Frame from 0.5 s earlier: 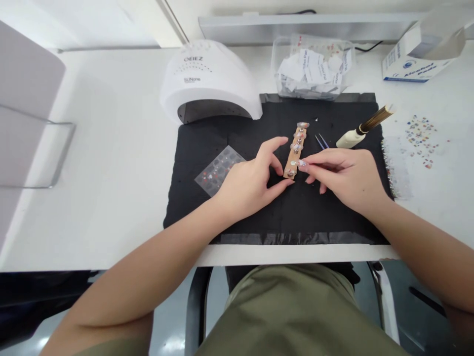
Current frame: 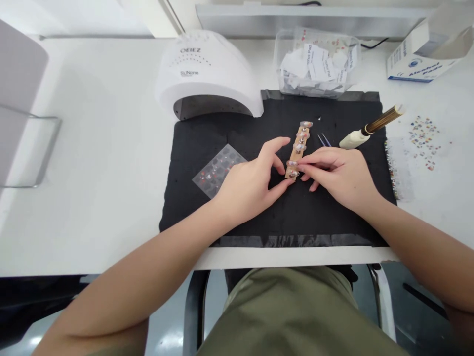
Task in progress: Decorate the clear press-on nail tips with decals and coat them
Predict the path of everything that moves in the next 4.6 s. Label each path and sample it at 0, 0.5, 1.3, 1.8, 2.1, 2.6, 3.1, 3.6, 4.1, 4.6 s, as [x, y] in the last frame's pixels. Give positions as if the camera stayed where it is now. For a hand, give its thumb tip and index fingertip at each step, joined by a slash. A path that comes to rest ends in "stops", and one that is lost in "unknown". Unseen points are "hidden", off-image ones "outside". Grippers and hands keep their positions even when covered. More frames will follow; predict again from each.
small jeweled press-on nail tip: [292, 175] [292, 175] [292, 175] [292, 175] [294, 174] [294, 173] [310, 161] [306, 168] [302, 174] [298, 178]
left hand: [284, 181]/[285, 144] [286, 180]/[285, 144] [289, 179]/[286, 143] [287, 180]/[287, 145] [281, 181]/[286, 145] [281, 179]/[288, 145] [281, 178]/[291, 150] [296, 181]/[301, 180] [308, 198]/[297, 188] [310, 200]/[297, 197]
right hand: [296, 167]/[291, 166] [294, 166]/[293, 165] [296, 164]/[290, 165] [304, 174]/[298, 177] [297, 180]/[289, 179] [296, 178]/[285, 180] [307, 166]/[307, 164] [305, 172]/[310, 167] [300, 180]/[306, 171] [296, 183]/[303, 177]

